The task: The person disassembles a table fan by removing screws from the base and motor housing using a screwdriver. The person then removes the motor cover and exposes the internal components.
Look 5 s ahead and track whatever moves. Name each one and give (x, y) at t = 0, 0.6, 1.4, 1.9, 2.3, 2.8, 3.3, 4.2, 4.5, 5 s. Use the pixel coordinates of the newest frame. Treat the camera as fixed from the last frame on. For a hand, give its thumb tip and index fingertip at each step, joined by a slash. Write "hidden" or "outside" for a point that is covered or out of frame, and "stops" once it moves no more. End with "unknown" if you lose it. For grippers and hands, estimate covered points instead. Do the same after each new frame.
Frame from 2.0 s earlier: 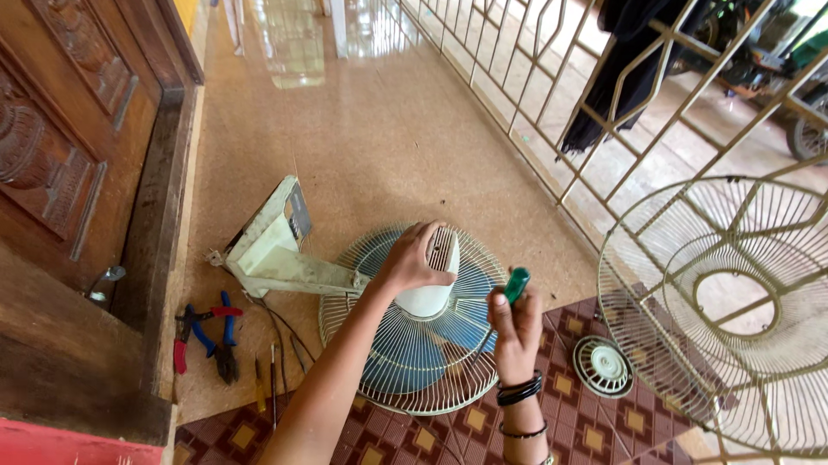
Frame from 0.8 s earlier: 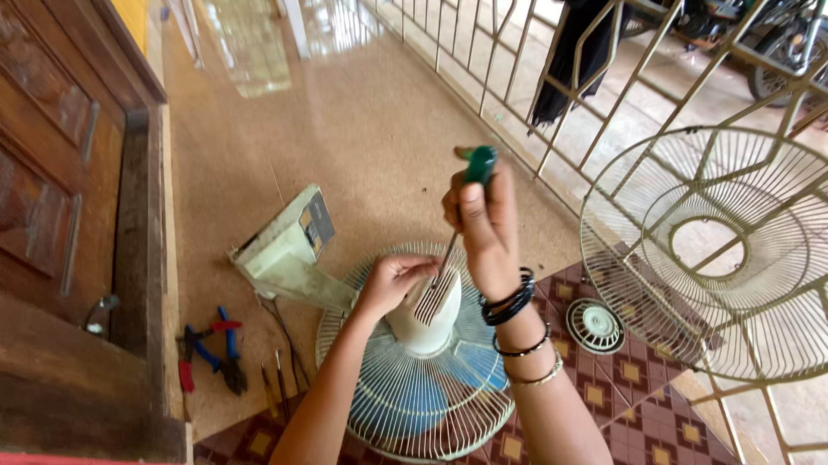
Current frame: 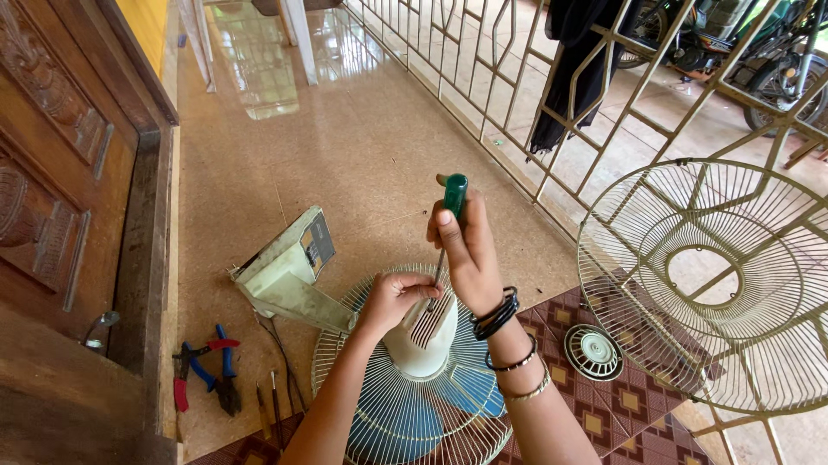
green-handled screwdriver: (448, 227) (451, 239) (457, 232) (450, 238) (454, 238) (457, 249) (443, 226) (457, 234) stops
left hand: (434, 292)/(440, 286) (431, 291)/(439, 285) (433, 291)/(438, 285) (439, 296)/(437, 289) (444, 291)/(451, 292) (443, 288)/(450, 288) (443, 286)/(442, 279) (451, 290)/(453, 282) (450, 286)/(458, 278) (452, 284)/(461, 278)
right hand: (443, 217)/(443, 185) (435, 264)/(434, 256) (431, 253)/(458, 204) (450, 194)/(445, 222) (474, 173)/(449, 209) (485, 166)/(476, 217) (436, 195)/(449, 153) (459, 201)/(473, 174) (452, 208)/(465, 177) (458, 206)/(468, 173)

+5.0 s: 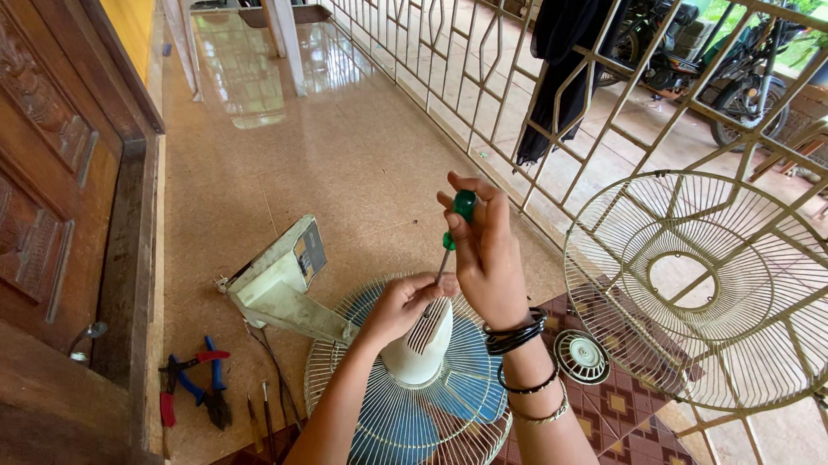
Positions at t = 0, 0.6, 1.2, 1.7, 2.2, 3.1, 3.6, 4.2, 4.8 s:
green-handled screwdriver: (450, 243) (448, 241) (441, 242) (445, 243) (447, 239) (491, 250) (544, 349) (485, 348) (476, 354)
left hand: (445, 291)/(454, 285) (446, 291)/(449, 290) (441, 296)/(444, 289) (440, 294)/(447, 288) (441, 291)/(449, 285) (442, 296)/(443, 282) (425, 312)/(428, 309) (431, 312)/(427, 308) (433, 308)/(424, 307)
right hand: (452, 213)/(462, 181) (437, 221)/(452, 182) (445, 218)/(459, 168) (444, 220)/(460, 169) (446, 218)/(461, 172) (499, 225)/(524, 194) (566, 340)/(558, 344) (491, 351)/(502, 353) (477, 355)/(488, 358)

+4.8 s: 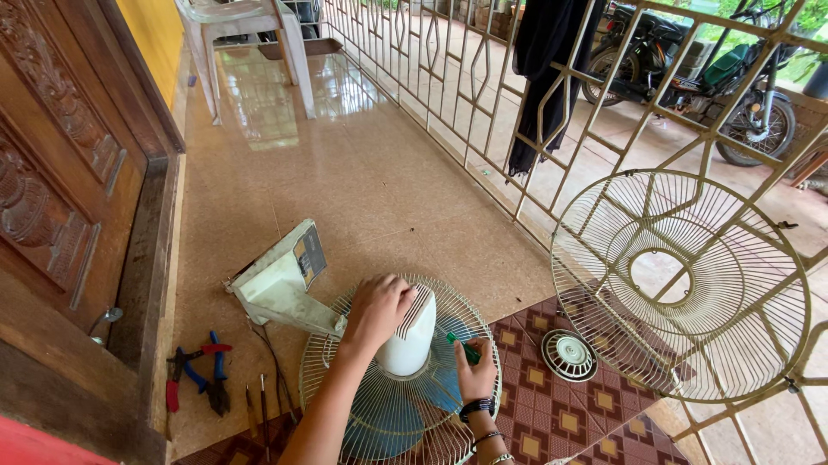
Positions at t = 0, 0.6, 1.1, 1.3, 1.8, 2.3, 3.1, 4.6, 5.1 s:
green-handled screwdriver: (457, 342) (488, 274) (427, 226) (427, 227) (427, 228) (425, 228) (429, 230) (471, 355) (454, 364)
left hand: (410, 292)/(403, 292) (417, 292)/(420, 280) (417, 285)/(424, 279) (415, 281)/(419, 277) (414, 283)/(417, 279) (413, 284)/(418, 278) (418, 287)/(423, 282) (410, 294)/(405, 286) (408, 295)/(400, 290)
right hand: (457, 343)/(469, 347) (478, 267)/(494, 245) (420, 208)/(439, 169) (424, 210)/(443, 173) (423, 212)/(438, 175) (420, 210)/(437, 173) (430, 214)/(449, 169) (483, 360)/(487, 358) (459, 372)/(465, 365)

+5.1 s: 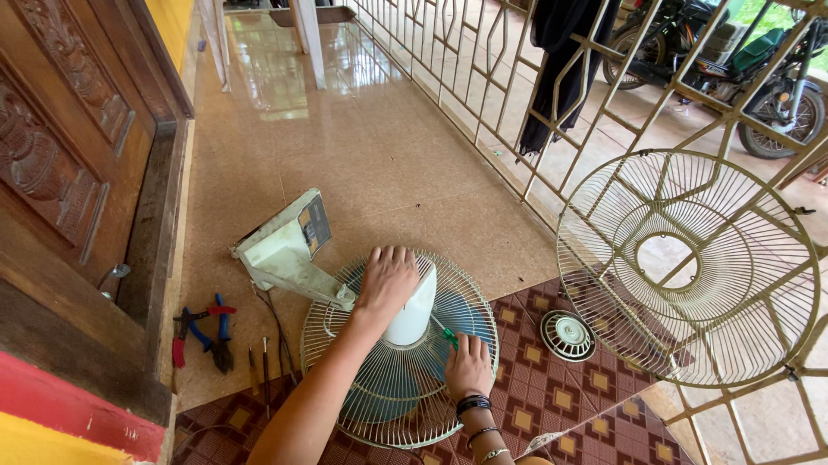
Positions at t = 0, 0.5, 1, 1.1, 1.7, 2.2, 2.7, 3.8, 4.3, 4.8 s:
left hand: (405, 266)/(398, 261) (409, 269)/(415, 268) (414, 261)/(408, 258) (409, 266)/(409, 266) (410, 272)/(402, 270) (413, 269)/(415, 268) (413, 265)/(402, 263) (308, 323)/(304, 322) (249, 354)/(249, 355) (249, 349)/(243, 351)
right hand: (453, 344)/(460, 338) (454, 343)/(460, 335) (452, 345)/(459, 337) (453, 344)/(460, 337) (452, 344)/(459, 337) (454, 344)/(460, 337) (453, 344)/(460, 335) (418, 340)/(420, 332) (306, 377)/(304, 370) (308, 376)/(308, 370)

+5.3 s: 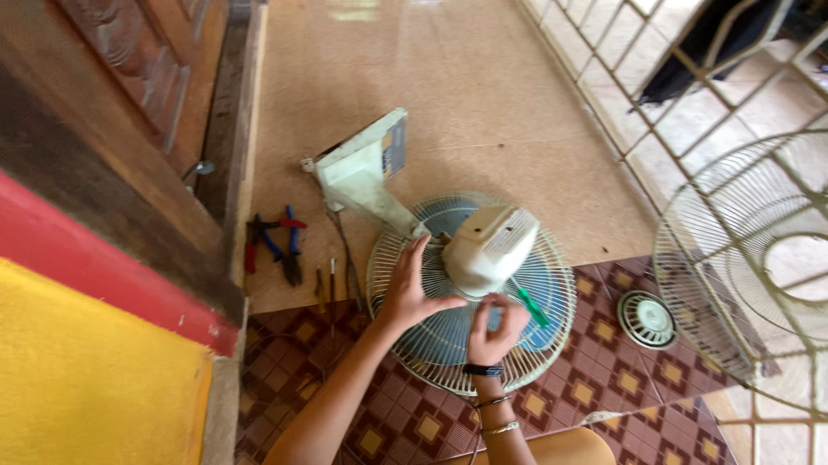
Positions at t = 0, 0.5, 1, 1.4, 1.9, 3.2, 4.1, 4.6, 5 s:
green-handled screwdriver: (527, 300) hidden hidden hidden hidden (345, 292) (325, 291) (325, 306) (325, 306)
white vented motor cover: (490, 251) (508, 251) (527, 225) (410, 227) (297, 262) (292, 169) (282, 155) (274, 163) (274, 163)
left hand: (462, 303)/(423, 236) (537, 284)/(467, 229) (554, 254)/(473, 192) (436, 255)/(328, 188) (323, 270)/(221, 237) (316, 172)/(246, 140) (310, 158)/(235, 131) (320, 235)/(300, 225) (349, 283)/(331, 282)
right hand: (484, 300)/(490, 299) (514, 307)/(527, 292) (523, 322)/(527, 293) (523, 320)/(528, 291) (529, 315)/(528, 288) (356, 308)/(360, 295) (323, 332)/(334, 314) (352, 315)/(349, 308) (385, 302)/(382, 297)

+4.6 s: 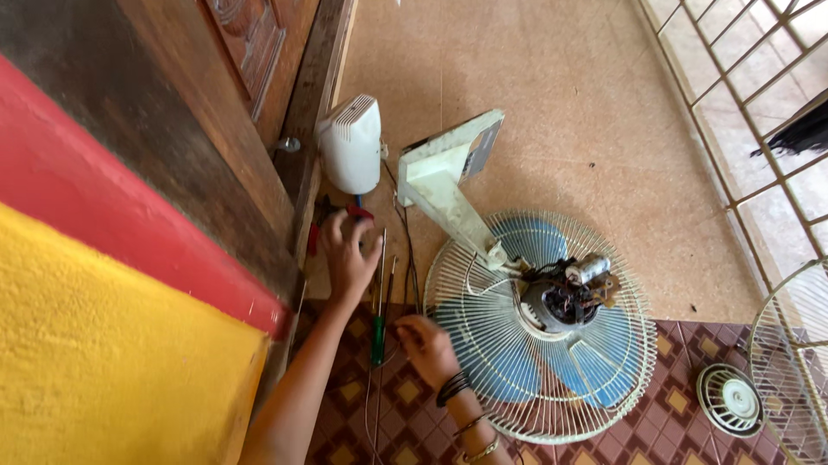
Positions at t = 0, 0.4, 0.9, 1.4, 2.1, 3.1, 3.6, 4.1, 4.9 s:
table fan with blue blades: (534, 314) (534, 314) (534, 314) (534, 314) (534, 314) (527, 330) (528, 326) (532, 335) (519, 322)
brown-handled screwdriver: (418, 300) (418, 300) (416, 338) (409, 341) (382, 305) (445, 305) (439, 277) (439, 259) (546, 242)
left hand: (381, 239)/(362, 225) (403, 297)/(383, 291) (427, 341)/(409, 322) (420, 360)/(401, 320) (389, 313)/(380, 298) (441, 297)/(446, 299) (445, 268)/(446, 272) (436, 243)/(445, 242) (557, 218)/(571, 205)
right hand: (401, 333)/(398, 325) (440, 328)/(437, 322) (431, 355)/(430, 335) (435, 364)/(434, 346) (508, 366)/(502, 356) (599, 347)/(593, 324) (581, 357)/(587, 337) (564, 377)/(561, 366) (564, 363)/(556, 357)

